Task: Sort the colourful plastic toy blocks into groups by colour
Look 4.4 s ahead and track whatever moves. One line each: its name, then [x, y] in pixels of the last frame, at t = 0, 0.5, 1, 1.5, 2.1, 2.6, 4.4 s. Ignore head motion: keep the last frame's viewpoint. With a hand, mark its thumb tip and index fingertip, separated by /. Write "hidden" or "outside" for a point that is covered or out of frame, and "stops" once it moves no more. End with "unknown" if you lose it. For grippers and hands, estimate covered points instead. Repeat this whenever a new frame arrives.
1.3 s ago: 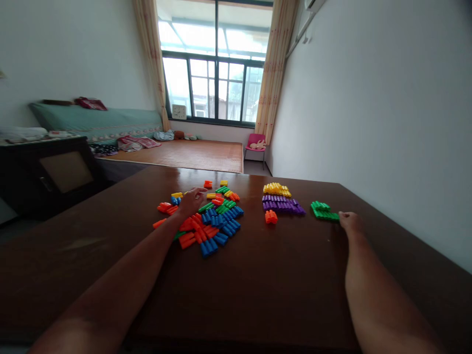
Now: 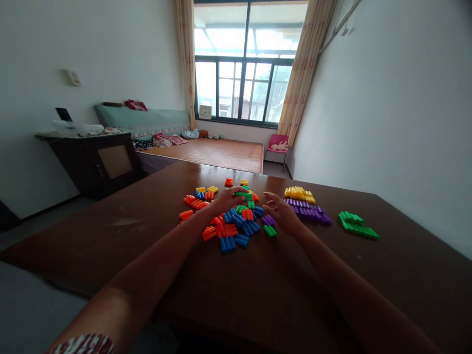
green toy block: [243, 195] [267, 203] [324, 216] [370, 226] [368, 225] [368, 225] hidden
green toy block: [242, 208] [242, 208] [242, 208] [242, 208] [259, 209] [360, 215] hidden
left hand: [248, 200]/[248, 195] [253, 205]/[249, 202] [245, 201]/[242, 197] [244, 204]/[243, 199] [256, 211]/[254, 207] [242, 200]/[245, 198] [245, 199]/[246, 194]

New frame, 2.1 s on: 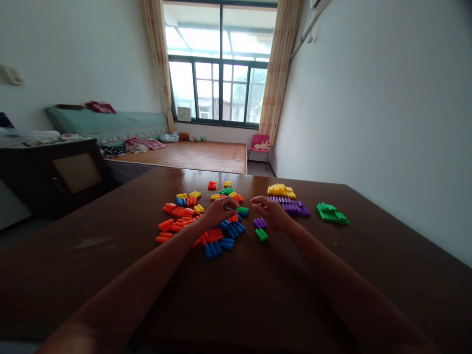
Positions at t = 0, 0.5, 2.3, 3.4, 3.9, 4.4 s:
green toy block: [243, 210] [334, 206] hidden hidden hidden hidden
left hand: [240, 212]/[237, 208] [226, 203]/[229, 200] [229, 202]/[229, 197] [219, 190]/[222, 187] [231, 192]/[228, 190] [228, 195]/[228, 192]
right hand: [258, 205]/[255, 203] [328, 203]/[333, 203] unknown

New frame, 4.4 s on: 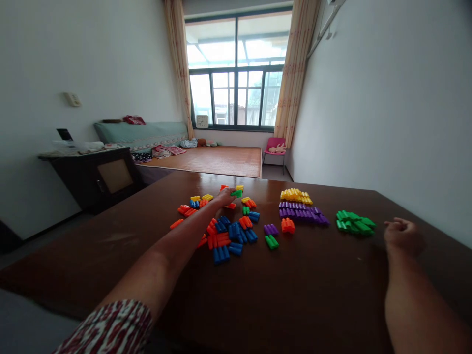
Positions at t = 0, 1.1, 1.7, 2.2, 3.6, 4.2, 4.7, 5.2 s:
green toy block: [237, 194] [301, 337] [301, 337] [289, 291] [388, 221] hidden hidden hidden
green toy block: hidden [249, 216] [338, 192] [380, 229] [373, 230] hidden hidden hidden
left hand: [238, 199]/[239, 196] [251, 219]/[254, 212] [293, 326]/[315, 319] [283, 304]/[295, 292] [249, 215]/[255, 209] [262, 233]/[272, 229] [263, 243]/[266, 245] [263, 240]/[262, 245]
right hand: [397, 227]/[395, 217] [266, 211]/[264, 210] [345, 190]/[344, 192] [387, 231]/[385, 231] [371, 211]/[378, 213] [364, 203]/[363, 198] [269, 239]/[266, 238] [267, 241]/[264, 235]

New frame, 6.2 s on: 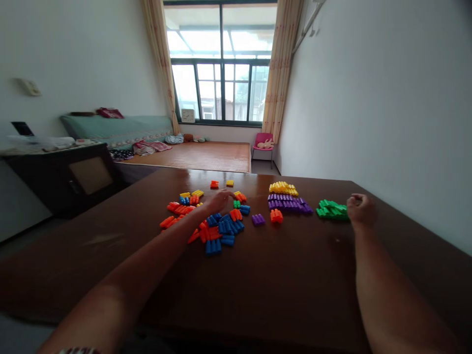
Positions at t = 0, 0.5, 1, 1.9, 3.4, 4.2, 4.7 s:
green toy block: [237, 204] [245, 193] [276, 186] hidden hidden hidden hidden
green toy block: [180, 230] [180, 230] [180, 230] [180, 230] [340, 191] hidden hidden
left hand: [228, 199]/[236, 199] [250, 200]/[248, 194] [263, 195]/[259, 194] [176, 229]/[176, 227] [247, 229]/[255, 233] [250, 238]/[254, 240] [199, 200]/[205, 200]
right hand: [352, 200]/[353, 197] [318, 187]/[316, 182] [282, 189]/[282, 184] [343, 200]/[344, 201] [338, 186]/[344, 191] [290, 198]/[289, 198] [239, 219]/[237, 210]

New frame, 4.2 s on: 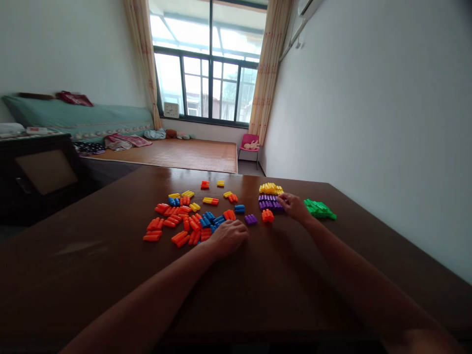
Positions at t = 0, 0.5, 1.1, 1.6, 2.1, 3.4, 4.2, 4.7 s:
orange toy block: [229, 215] [229, 217] [286, 218] [281, 219] [282, 220] [280, 218] stops
orange toy block: [181, 238] [181, 238] [181, 238] [181, 238] [181, 238] [181, 238] [182, 246] [200, 227]
left hand: [245, 238]/[249, 239] [192, 201]/[198, 201] [164, 204]/[168, 202] [163, 204]/[166, 203] [167, 203]/[170, 201] unknown
right hand: [280, 199]/[279, 198] [232, 220]/[230, 211] [284, 218]/[279, 208] [281, 222]/[278, 217] [281, 225]/[278, 221] [274, 225]/[278, 219] [181, 247]/[179, 234] [198, 235]/[194, 223]

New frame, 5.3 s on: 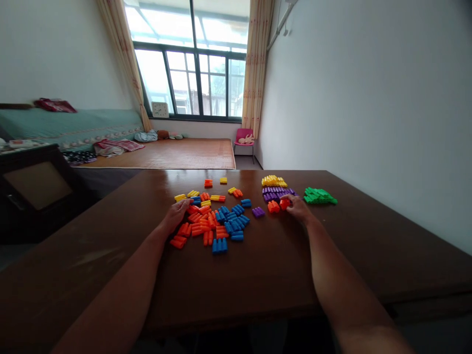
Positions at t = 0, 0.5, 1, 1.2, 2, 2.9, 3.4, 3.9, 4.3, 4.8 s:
purple toy block: [258, 211] [258, 211] [258, 211] [258, 211] [262, 213] [287, 193] hidden hidden hidden hidden
blue toy block: [237, 209] [237, 209] [237, 209] [237, 209] [237, 209] [237, 209] [236, 210] [240, 210] [284, 200] [317, 217]
right hand: [288, 209]/[281, 200] [285, 206]/[283, 201] [281, 208]/[284, 204] [280, 207]/[282, 199] [262, 220]/[260, 211] [283, 189]/[285, 189] [236, 212]/[234, 207] [238, 210]/[241, 208] [288, 199]/[288, 196] [316, 213]/[322, 213]

